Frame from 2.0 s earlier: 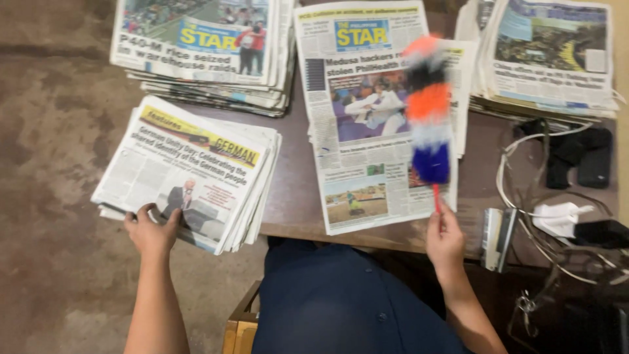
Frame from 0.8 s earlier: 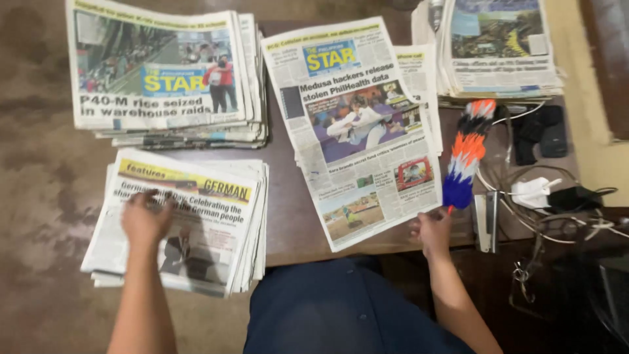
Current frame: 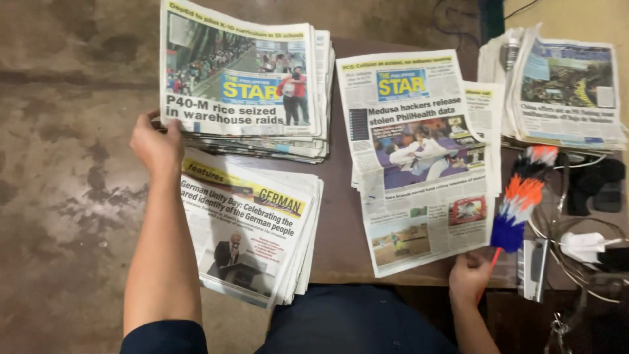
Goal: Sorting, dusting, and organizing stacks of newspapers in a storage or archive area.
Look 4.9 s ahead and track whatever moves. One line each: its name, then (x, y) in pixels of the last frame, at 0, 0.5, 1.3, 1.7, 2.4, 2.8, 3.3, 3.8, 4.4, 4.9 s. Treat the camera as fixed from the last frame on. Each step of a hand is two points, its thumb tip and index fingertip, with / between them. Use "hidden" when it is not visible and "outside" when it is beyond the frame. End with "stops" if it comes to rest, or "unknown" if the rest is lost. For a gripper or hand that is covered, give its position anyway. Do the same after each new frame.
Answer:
Star newspaper with 'P40-M rice seized' headline: (239, 71) (240, 50) (333, 8) outside (275, 18) hidden hidden hidden hidden (245, 6)
Star newspaper with 'LTFRB OKs P1 hike' headline: hidden (242, 107) (247, 83) (251, 82) (318, 36) (366, 37) (383, 39) (381, 36) (371, 29) (342, 53)
world newspaper section with soldier photo: hidden hidden hidden hidden (244, 88) (246, 88) (248, 90) (252, 90) (257, 102) (91, 186)
left hand: (171, 125)/(158, 116) (187, 42)/(188, 42) (187, 134)/(178, 132) (191, 130)/(193, 131) (190, 134)/(168, 128) (188, 136)/(171, 134) (189, 136)/(172, 135) (194, 141)/(180, 139) (199, 129)/(201, 132) (15, 272)/(14, 258)
right hand: (465, 257)/(471, 256) (293, 120)/(313, 81) outside/(379, 9) (335, 7)/outside (346, 25)/(347, 8) outside outside outside outside (305, 79)/(281, 59)

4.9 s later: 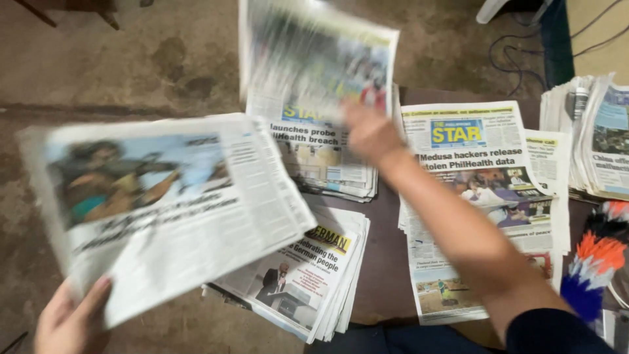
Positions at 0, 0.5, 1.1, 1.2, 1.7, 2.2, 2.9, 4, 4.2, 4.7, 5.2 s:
Star newspaper with 'P40-M rice seized' headline: (319, 59) (310, 142) stops
Star newspaper with 'LTFRB OKs P1 hike' headline: (395, 82) (355, 87) stops
world newspaper section with soldier photo: (167, 211) (162, 240) (396, 230) (397, 225) (397, 232) (396, 239) (408, 230) (413, 209) (410, 209) stops
left hand: (104, 288)/(104, 274) (113, 324)/(108, 316) (334, 253)/(314, 226) (336, 238)/(317, 216) (347, 232)/(333, 218) (330, 228)/(331, 229) (332, 246)/(331, 253) (352, 199)/(339, 192) (382, 216)/(373, 204) (484, 256)/(468, 210) (463, 238)/(458, 212)
right hand: (365, 120)/(344, 101) (333, 187)/(322, 180) (449, 253)/(459, 237) (445, 256)/(456, 240) (436, 258)/(449, 240) (466, 247)/(464, 245) (456, 262)/(459, 254) (493, 170)/(493, 168) (497, 177)/(495, 175) (494, 203)/(489, 202) (492, 202)/(486, 203)

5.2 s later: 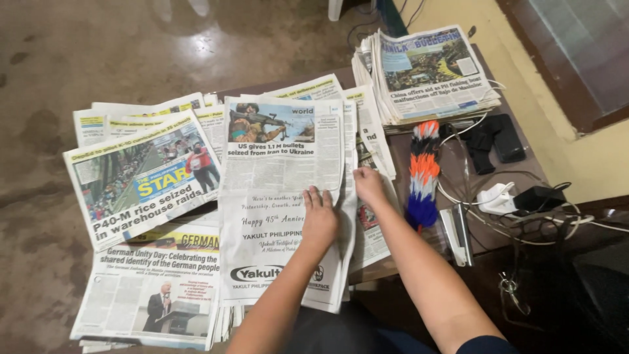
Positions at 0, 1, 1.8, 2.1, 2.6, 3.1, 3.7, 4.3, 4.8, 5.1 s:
Star newspaper with 'Medusa hackers' headline: (310, 89) (310, 89) (310, 89) (310, 89) (310, 89) (310, 89) (310, 89) (287, 194) (289, 215) (212, 191)
world newspaper section with soldier photo: (285, 200) (269, 203) (284, 206) (284, 201) (284, 200) (291, 199) (301, 218) (376, 201) (395, 187) (386, 187)
left hand: (334, 213)/(325, 191) (192, 203)/(205, 189) (343, 207)/(336, 192) (347, 210)/(338, 195) (344, 222)/(330, 187) (245, 191)/(220, 186) (258, 227)/(251, 225) (276, 203)/(256, 205) (248, 220)/(242, 225) (129, 212)/(124, 201)
right hand: (353, 173)/(351, 175) (349, 174)/(350, 173) (349, 178)/(347, 177) (341, 174)/(341, 179) (335, 184)/(344, 193) (333, 190)/(351, 186) (344, 212)/(351, 205) (416, 193)/(423, 190) (442, 181)/(449, 177) (429, 179)/(433, 173)

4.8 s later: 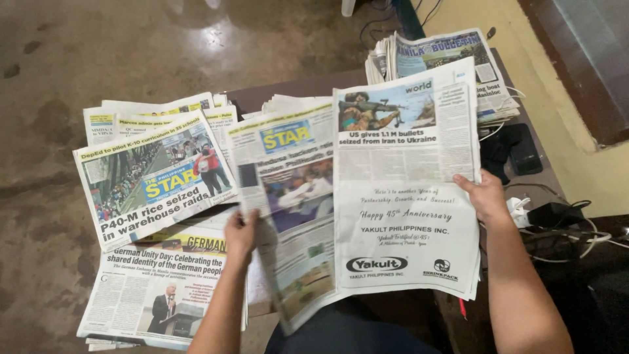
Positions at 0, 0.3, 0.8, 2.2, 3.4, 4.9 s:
Star newspaper with 'Medusa hackers' headline: (300, 206) (231, 180) (310, 160) (342, 181) (321, 154) (315, 146)
left hand: (258, 210)/(252, 215) (144, 199)/(140, 187) (245, 180)/(238, 166) (287, 193)/(271, 186) (279, 206)/(275, 216) (274, 193)/(269, 196)
right hand: (454, 178)/(461, 173) (441, 175)/(445, 169) (386, 173)/(389, 173) (388, 168)/(386, 165) (316, 126)/(316, 117) (433, 222)/(439, 218)

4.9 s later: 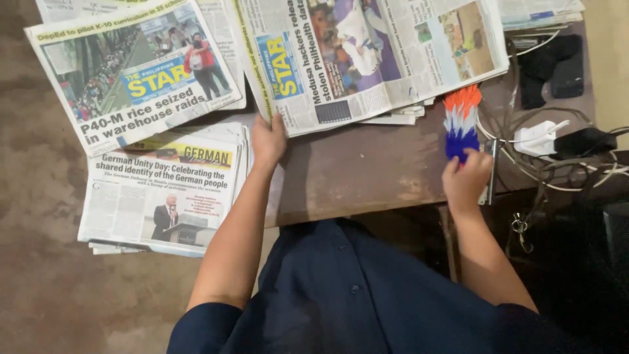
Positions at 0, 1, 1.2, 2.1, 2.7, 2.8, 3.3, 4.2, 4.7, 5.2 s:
silver stapler: (488, 172) (522, 178) (482, 173) (326, 182) (320, 181) (319, 181) (308, 183) stops
left hand: (280, 118)/(273, 121) (275, 123)/(270, 124) (279, 122)/(272, 125) (284, 131)/(287, 137) (288, 149)/(286, 152) (287, 149)/(285, 152) (286, 150)/(284, 150) (289, 151)/(285, 149) (299, 148)/(292, 152) (298, 152)/(290, 153)
right hand: (452, 158)/(459, 153) (553, 177)/(530, 162) (521, 146)/(484, 149) (311, 144)/(314, 164) (299, 144)/(306, 171) (297, 144)/(305, 169) (297, 143)/(299, 167) (297, 145)/(298, 174) (304, 149)/(299, 165) (300, 160)/(296, 156)

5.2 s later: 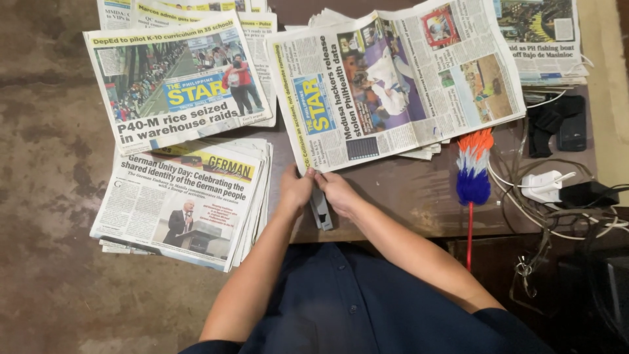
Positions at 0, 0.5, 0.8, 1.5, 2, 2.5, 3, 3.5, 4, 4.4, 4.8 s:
silver stapler: (320, 203) (322, 206) (327, 212) (346, 195) (350, 192) (355, 194) (351, 206) (363, 207) (390, 214) (381, 205) (378, 204)
Star newspaper with 'Medusa hackers' headline: (394, 82) (393, 82) (389, 82) (373, 87) (371, 91) (368, 91) (364, 97) (360, 95) (337, 101) stops
left hand: (314, 169)/(305, 168) (313, 171)/(306, 172) (302, 167)/(301, 167) (319, 161)/(312, 166) (319, 166)/(317, 171) (329, 159)/(320, 163) (352, 163)/(344, 166) (318, 154)/(318, 157) (363, 165)/(354, 168) stops
right hand: (314, 177)/(310, 172) (314, 175)/(309, 181) (319, 188)/(316, 193) (349, 163)/(341, 170) (356, 158)/(347, 165) (361, 161)/(353, 167) (348, 170)/(340, 173) (371, 183)/(364, 183) (402, 188)/(392, 189) (392, 173)/(380, 178) (390, 171)/(379, 176)

